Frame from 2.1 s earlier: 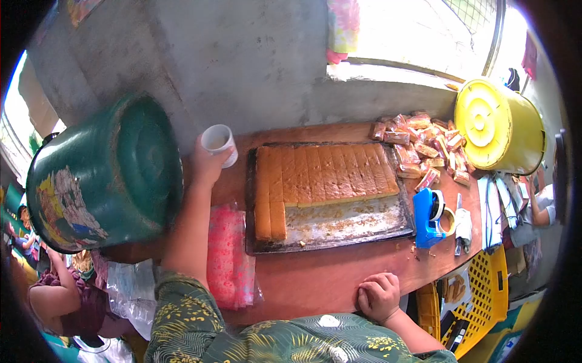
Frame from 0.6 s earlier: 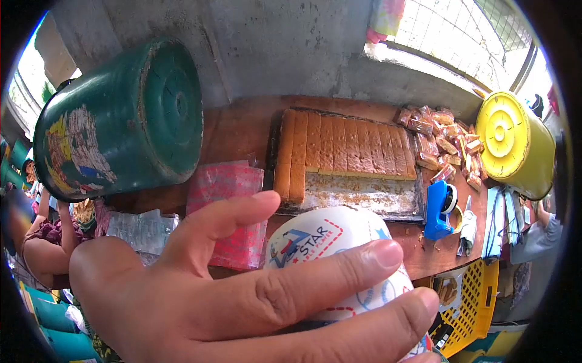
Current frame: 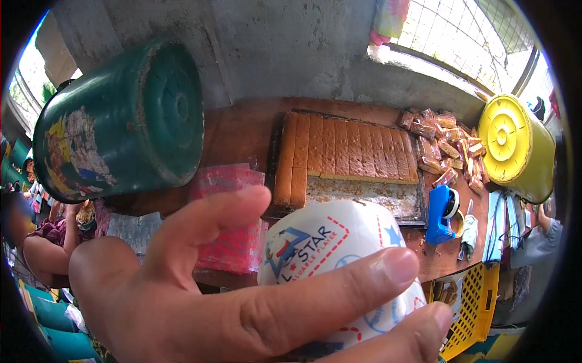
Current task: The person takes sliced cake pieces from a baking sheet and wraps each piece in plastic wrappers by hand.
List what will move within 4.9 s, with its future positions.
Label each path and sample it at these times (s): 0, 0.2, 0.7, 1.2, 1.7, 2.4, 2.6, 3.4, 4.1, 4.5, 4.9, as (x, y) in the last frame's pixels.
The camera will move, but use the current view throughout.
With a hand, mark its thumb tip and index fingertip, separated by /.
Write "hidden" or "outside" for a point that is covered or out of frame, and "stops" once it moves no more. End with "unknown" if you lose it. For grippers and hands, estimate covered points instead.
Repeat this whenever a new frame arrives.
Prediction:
white printed mug: (341, 277) (338, 260) (268, 113) (234, 104) stops
golden cake slice: (283, 186) (283, 186) (283, 186) (283, 186) (283, 186) (283, 186) (281, 186) (381, 204) (365, 228) (333, 264) (338, 269)
golden cake slice: (298, 188) (298, 188) (298, 188) (298, 188) (298, 188) (298, 188) (295, 185) (393, 195) (394, 203) stops
clear red-printed plastic wrapper: (229, 222) (229, 222) (229, 222) (229, 222) (229, 222) (229, 222) (229, 222) (222, 253) (329, 267) (328, 266) (336, 263)
left hand: (294, 335)/(359, 260) (284, 331)/(352, 243) (281, 126)/(266, 86) (244, 100)/(223, 94) (249, 187)/(243, 167) (235, 219)/(230, 221) (235, 219)/(230, 220) (231, 213)/(237, 208) (311, 281)/(305, 244) (310, 282)/(305, 245) (323, 237)/(320, 207)
right hand: (371, 273)/(372, 269) (371, 273)/(372, 269) (371, 273)/(372, 269) (372, 273)/(373, 269) (371, 272)/(373, 269) (278, 218)/(293, 189) (269, 205)/(287, 169) (385, 220)/(396, 202) (369, 247)/(374, 225) (339, 274)/(339, 252) (341, 309)/(335, 296)

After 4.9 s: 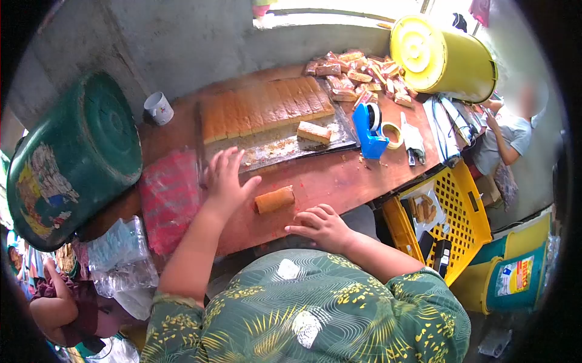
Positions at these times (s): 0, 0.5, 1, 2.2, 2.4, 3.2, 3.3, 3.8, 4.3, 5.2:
left hand: (256, 181)/(242, 155) (272, 193)/(271, 176) (273, 206)/(271, 185) (257, 217)/(253, 210) (253, 221)/(255, 218) (275, 205)/(279, 184) (281, 213)/(279, 187) (291, 220)/(279, 186) (289, 220)/(276, 190) (273, 214)/(273, 193)
right hand: (305, 244)/(289, 230) (287, 197)/(285, 190) (288, 202)/(292, 194) (306, 205)/(302, 200) (306, 216)/(301, 210) (299, 219)/(291, 212) (294, 229)/(289, 225) (353, 156)/(358, 139) (379, 140)/(384, 142) (292, 192)/(296, 173)

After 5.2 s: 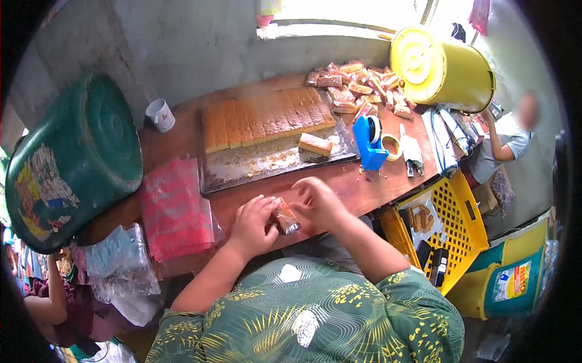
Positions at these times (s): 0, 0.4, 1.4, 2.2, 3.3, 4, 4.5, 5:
golden cake slice: (285, 216) (286, 217) (284, 218) (288, 220) (285, 231) (348, 99) (331, 65) (331, 65)
clear red-printed plastic wrapper: (285, 216) (286, 217) (284, 218) (288, 220) (285, 231) (348, 99) (331, 65) (331, 65)
left hand: (275, 225)/(275, 204) (279, 226)/(273, 208) (279, 225)/(272, 206) (281, 228)/(273, 212) (287, 236)/(279, 224) (289, 233)/(285, 219) (289, 239)/(288, 231) (288, 233)/(288, 229)
right hand: (294, 203)/(298, 185) (391, 147)/(394, 138) (388, 139)/(388, 138) (392, 162)/(388, 167) (279, 233)/(291, 223) (411, 136)/(419, 128) (437, 212)/(438, 212) (414, 214)/(429, 210)

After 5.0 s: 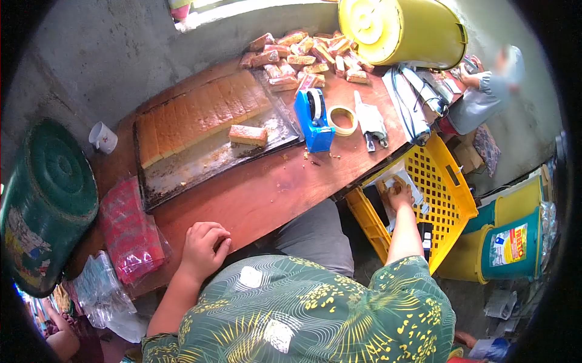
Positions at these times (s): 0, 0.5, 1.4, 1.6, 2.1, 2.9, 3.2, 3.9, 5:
bunch of cake trimmings: (393, 187) (390, 186) (398, 186) (394, 188) (393, 179) (402, 177) (393, 171) hidden hidden
right hand: (386, 188)/(404, 181) (379, 184)/(390, 179) (395, 190)/(399, 187) (392, 180)/(394, 180) (396, 170)/(397, 175) (398, 172)/(414, 177) (397, 163)/(397, 167) (364, 136)/(357, 137) (330, 126)/(330, 130)

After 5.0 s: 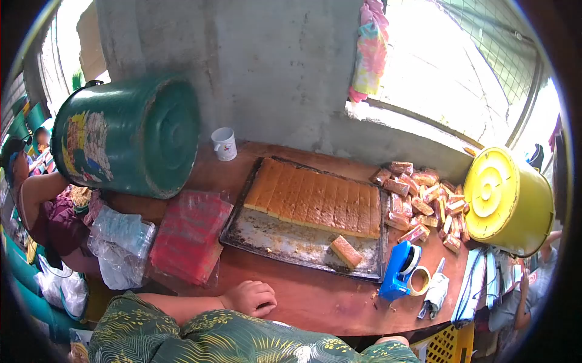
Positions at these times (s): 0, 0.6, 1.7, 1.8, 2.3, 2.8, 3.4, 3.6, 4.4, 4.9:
right hand: (404, 273)/(402, 274) (403, 277)/(402, 279) (401, 281)/(403, 282) (401, 282)/(404, 283) (402, 289)/(406, 290) (391, 341)/(404, 334) (369, 362)/outside (374, 355)/(376, 361) (410, 361)/(419, 359) (408, 342)/(420, 344)

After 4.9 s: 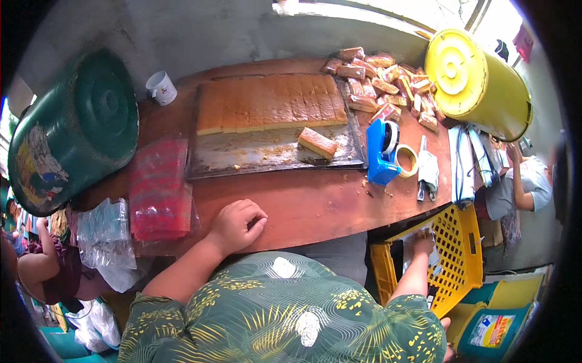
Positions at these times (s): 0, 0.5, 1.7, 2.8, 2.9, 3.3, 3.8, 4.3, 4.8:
golden cake slice: (317, 143) (317, 143) (317, 143) (317, 143) (317, 143) (317, 143) (317, 143) (319, 140) (349, 176)
thin strip of cake: hidden hidden hidden (238, 210) (204, 159) (153, 80) hidden hidden hidden
left hand: (263, 221)/(261, 219) (262, 223)/(260, 220) (260, 224)/(258, 221) (221, 210)/(220, 199) (189, 164)/(184, 152) (146, 80)/(144, 79) (156, 173)/(148, 168) (170, 202)/(161, 205) (165, 199)/(162, 200)
right hand: (415, 233)/(428, 233) (422, 240)/(427, 240) (416, 160)/(425, 153) (275, 232)/(272, 202) (300, 238)/(299, 205) (338, 295)/(349, 270) (335, 183)/(339, 162) (327, 154)/(330, 134) (343, 190)/(353, 172)

